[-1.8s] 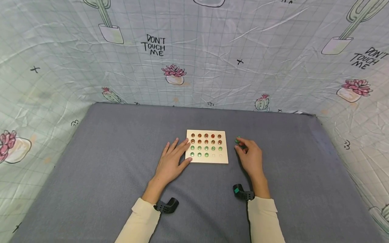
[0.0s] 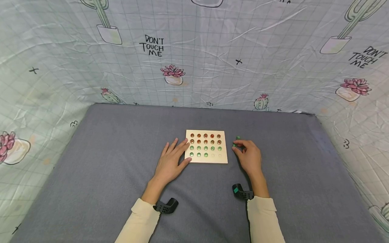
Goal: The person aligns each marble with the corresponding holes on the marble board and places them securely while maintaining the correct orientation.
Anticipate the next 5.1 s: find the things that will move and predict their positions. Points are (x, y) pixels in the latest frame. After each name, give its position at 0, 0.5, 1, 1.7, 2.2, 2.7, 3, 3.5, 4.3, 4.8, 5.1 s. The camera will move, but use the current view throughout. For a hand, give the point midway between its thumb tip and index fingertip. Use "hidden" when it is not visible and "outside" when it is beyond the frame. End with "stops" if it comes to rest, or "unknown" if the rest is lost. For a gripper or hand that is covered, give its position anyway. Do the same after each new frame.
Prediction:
green glass marble: (234, 145) (234, 146) (230, 145) (219, 151) (214, 153) stops
right hand: (233, 145) (232, 145) (228, 146) (217, 152) (212, 155) (210, 155) (210, 156) (211, 155) (223, 143) (233, 141) (236, 139)

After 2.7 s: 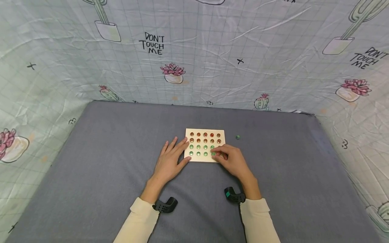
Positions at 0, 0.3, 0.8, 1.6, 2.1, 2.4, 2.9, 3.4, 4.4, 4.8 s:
right hand: (211, 155) (210, 155) (211, 155) (223, 143) (233, 141) (236, 139) (237, 139) (236, 140) (234, 144) (234, 144)

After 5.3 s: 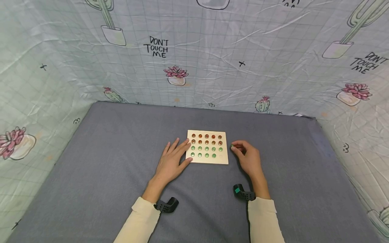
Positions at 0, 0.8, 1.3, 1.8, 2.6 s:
green glass marble: (232, 146) (227, 149) (223, 152) (222, 155) (221, 155)
right hand: (232, 146) (225, 150) (222, 154) (220, 156) (219, 157)

